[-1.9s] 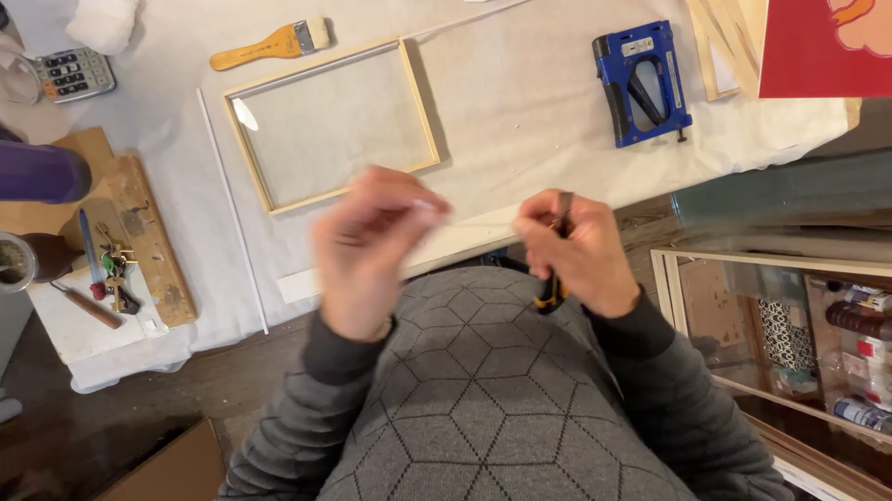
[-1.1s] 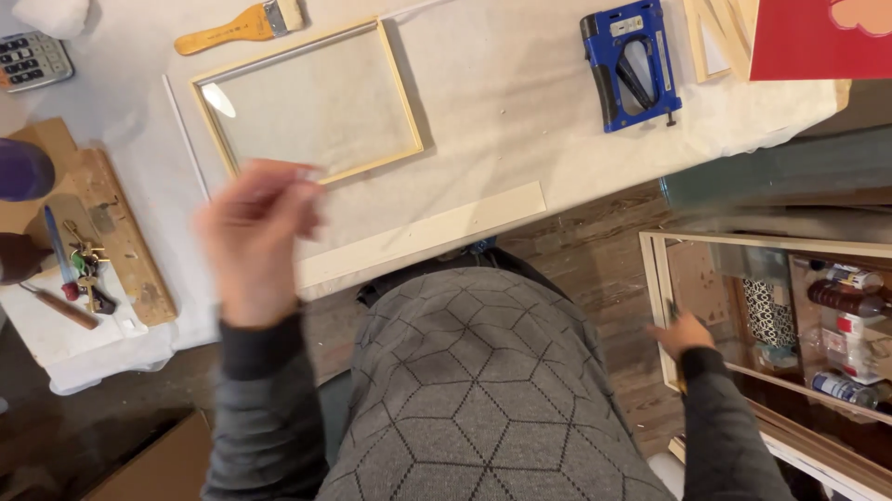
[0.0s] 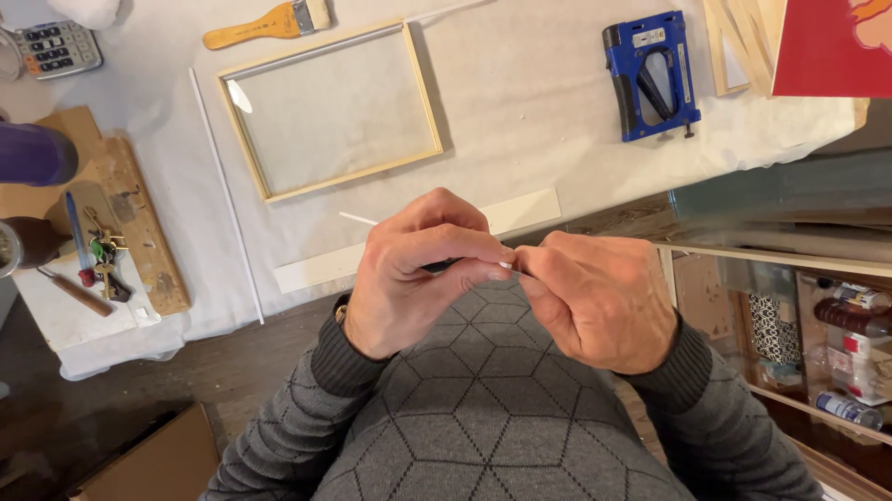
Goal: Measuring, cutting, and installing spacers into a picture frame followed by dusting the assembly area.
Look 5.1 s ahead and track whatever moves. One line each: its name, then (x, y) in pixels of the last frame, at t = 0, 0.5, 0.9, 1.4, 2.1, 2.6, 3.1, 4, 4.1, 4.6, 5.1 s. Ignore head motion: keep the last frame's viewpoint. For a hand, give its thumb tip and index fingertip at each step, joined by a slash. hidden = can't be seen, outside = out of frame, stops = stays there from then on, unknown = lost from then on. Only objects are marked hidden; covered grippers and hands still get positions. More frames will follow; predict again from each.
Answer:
yellow and black utility knife: (537, 278) (536, 280) (538, 292) (539, 293) (530, 285) (519, 260) (523, 240) (508, 230) stops
thin white spacer strip: (422, 239) (420, 236) (427, 233) (429, 232) (414, 227) (387, 227) (448, 205) stops
left hand: (505, 276)/(502, 254) (506, 278)/(504, 256) (503, 287)/(507, 265) (508, 287)/(513, 265) (498, 278)/(501, 261) (486, 262)/(483, 243) (445, 210)/(442, 217) stops
right hand: (523, 271)/(520, 258) (524, 274)/(521, 257) (525, 281)/(522, 261) (528, 279)/(522, 260) (515, 279)/(524, 265) (533, 254)/(524, 247) (519, 258)/(519, 204) (523, 252)/(507, 191) stops

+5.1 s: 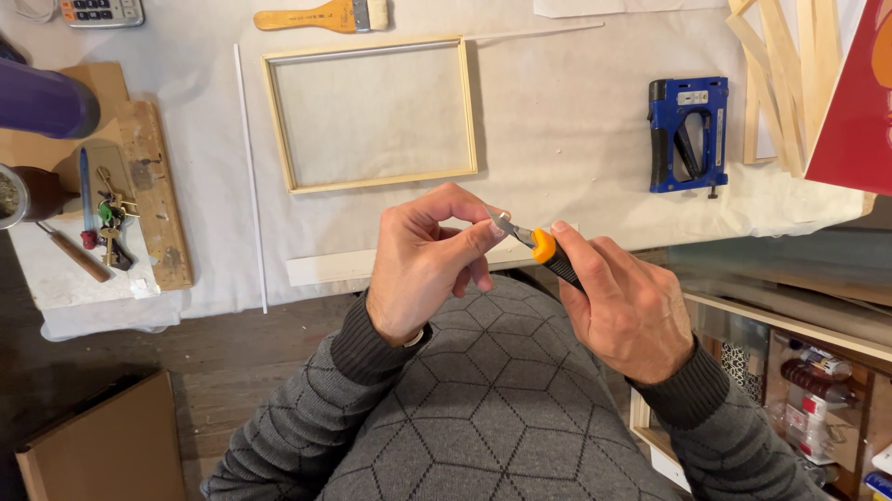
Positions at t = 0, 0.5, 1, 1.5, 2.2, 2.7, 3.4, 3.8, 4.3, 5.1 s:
yellow and black utility knife: (553, 255) (551, 255) (552, 256) (557, 262) (595, 262) (535, 265) (581, 244) (573, 252) (564, 280) (553, 271)
thin white spacer strip: (503, 217) (502, 218) (505, 219) (511, 227) (527, 228) (414, 181) (405, 200) (394, 236) (449, 238) (345, 233)
left hand: (498, 221)/(495, 233) (496, 224)/(495, 231) (500, 228)/(499, 229) (506, 235)/(507, 236) (521, 235)/(520, 232) (322, 79)/(345, 82) (211, 178)/(193, 162) (499, 265)/(515, 244) (514, 272)/(519, 257) (508, 251)/(513, 234)
right hand: (562, 279)/(562, 219) (560, 282)/(560, 218) (561, 281)/(562, 220) (559, 284)/(567, 224) (573, 276)/(588, 242) (505, 286)/(511, 270) (537, 252)/(553, 245) (529, 266)/(555, 228) (560, 285)/(558, 254) (556, 249)/(552, 240)

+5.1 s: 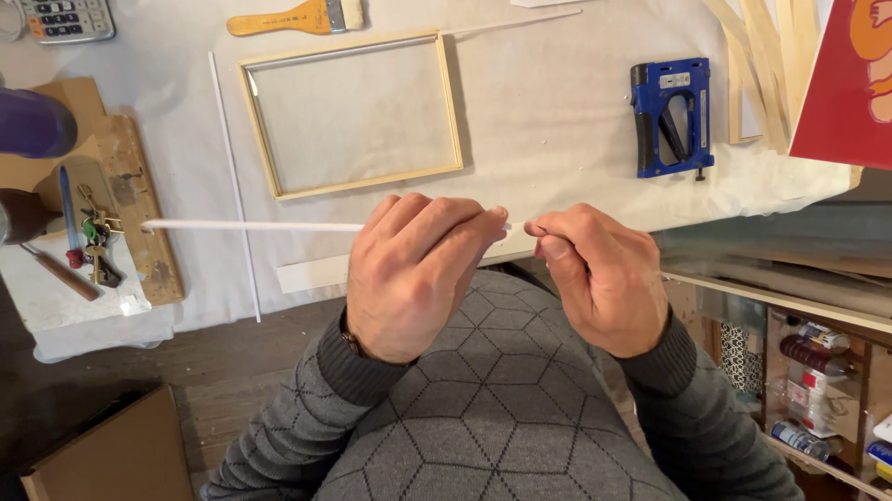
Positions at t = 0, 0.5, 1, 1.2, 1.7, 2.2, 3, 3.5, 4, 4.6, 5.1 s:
yellow and black utility knife: (542, 253) (535, 248) (540, 269) (539, 269) (539, 268) (534, 267) (561, 282) (542, 240) (526, 237) stops
thin white spacer strip: (328, 227) (373, 219) (413, 209) (413, 208) (411, 206) (400, 206) (421, 236) (484, 210) stops
left hand: (495, 236)/(498, 218) (502, 239)/(503, 221) (509, 264)/(509, 243) (509, 265)/(511, 245) (507, 261)/(510, 244) (509, 262)/(512, 246) (505, 245)/(509, 226) (481, 216)/(479, 219) stops
right hand: (543, 231)/(539, 222) (527, 238)/(530, 226) (535, 257)/(526, 239) (533, 258)/(529, 241) (537, 257)/(533, 240) (531, 252)/(531, 245) (575, 236)/(550, 239) (530, 258)/(537, 197) (524, 259)/(522, 191) stops

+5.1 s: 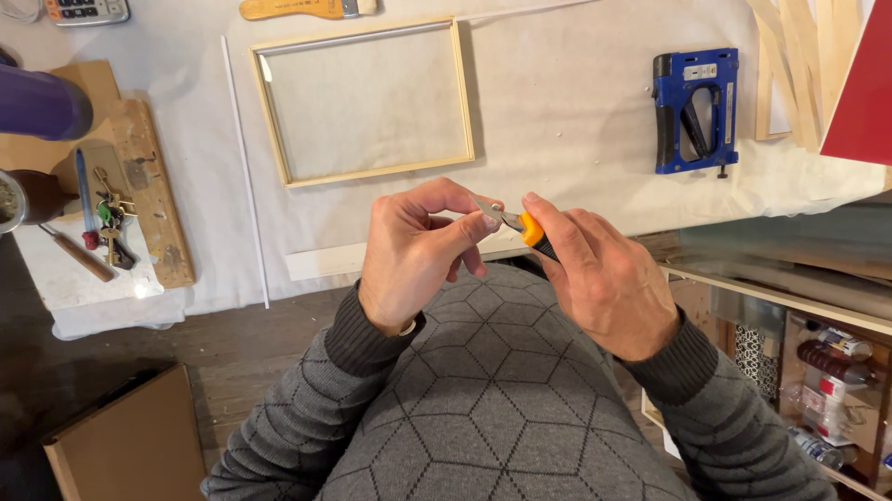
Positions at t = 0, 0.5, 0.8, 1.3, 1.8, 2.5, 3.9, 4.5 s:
yellow and black utility knife: (539, 237) (545, 239) (607, 205) (615, 244) hidden hidden hidden hidden
thin white spacer strip: (498, 207) (503, 211) (496, 211) (404, 175) (368, 197) (356, 176) (367, 174) (369, 178)
left hand: (488, 215)/(490, 221) (494, 216)/(494, 223) (493, 218)/(495, 216) (341, 97)/(341, 104) (259, 161)/(260, 170) (291, 213)/(275, 191) (292, 199)/(282, 195) (405, 179)/(405, 180)
right hand: (541, 257)/(535, 190) (540, 256)/(546, 192) (593, 219)/(619, 181) (512, 228)/(532, 175) (455, 221)/(459, 210) (437, 161)/(435, 155) (451, 173)/(450, 165) (421, 173)/(422, 170)

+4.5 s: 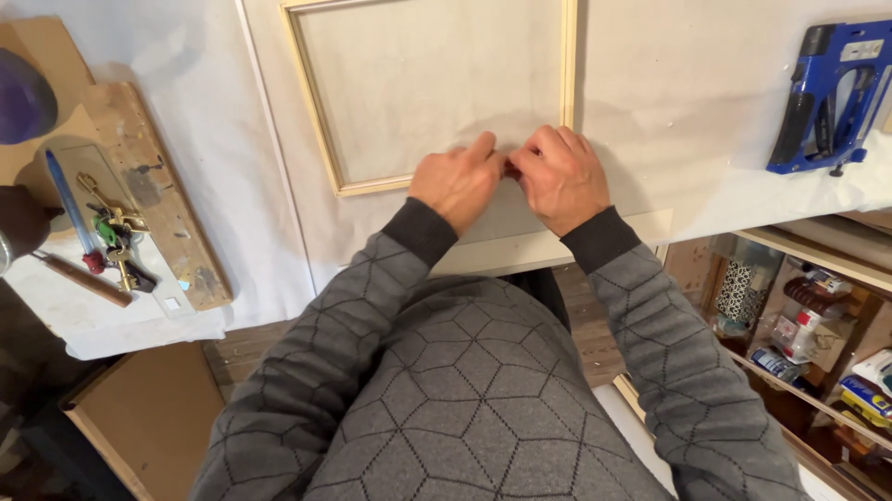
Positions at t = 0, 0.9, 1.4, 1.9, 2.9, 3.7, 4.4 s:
thin white spacer strip: (449, 173) (446, 174) (450, 166) (455, 162) (476, 115) (495, 81) (495, 81)
thin white spacer strip: hidden hidden hidden hidden (499, 102) (508, 148) (464, 200)
wooden picture frame with glass: (438, 84) (438, 84) (438, 84) (441, 78) (396, 100) (408, 93) (408, 93)
left hand: (491, 171)/(489, 172) (483, 175)/(478, 181) (492, 175)/(474, 177) outside (296, 132)/(293, 139) (329, 125)/(321, 129) (304, 199)/(296, 193)
right hand: (515, 169)/(518, 166) (531, 168)/(547, 162) (598, 74)/(610, 42) outside (496, 99)/(494, 104) (536, 170)/(532, 153) (431, 215)/(421, 211)

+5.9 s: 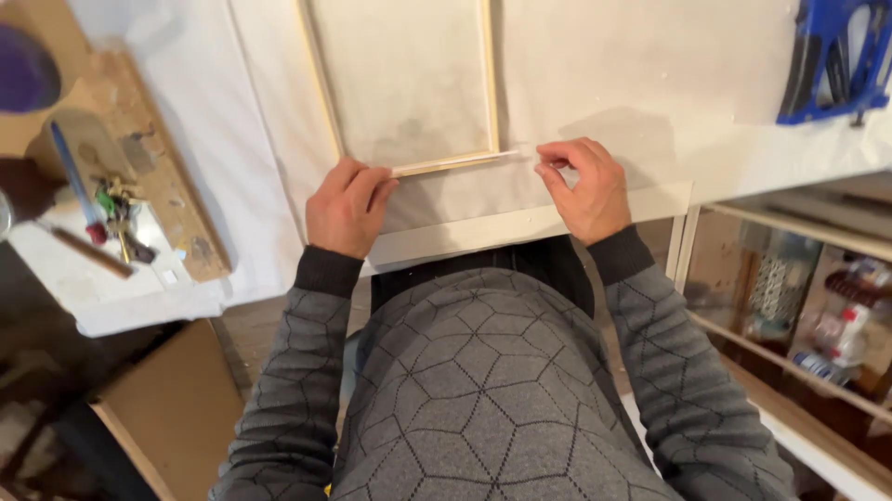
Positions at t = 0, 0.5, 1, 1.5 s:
thin white spacer strip: (446, 163) (497, 146) stops
flat cream mat board strip: (509, 227) (541, 218) (581, 173) (599, 104)
left hand: (393, 184)/(386, 176) (507, 242)/(505, 219) (547, 231)/(555, 223) (535, 215)/(549, 195)
right hand: (540, 168)/(545, 153) (621, 238)/(635, 210) (747, 128)/(729, 133) unknown

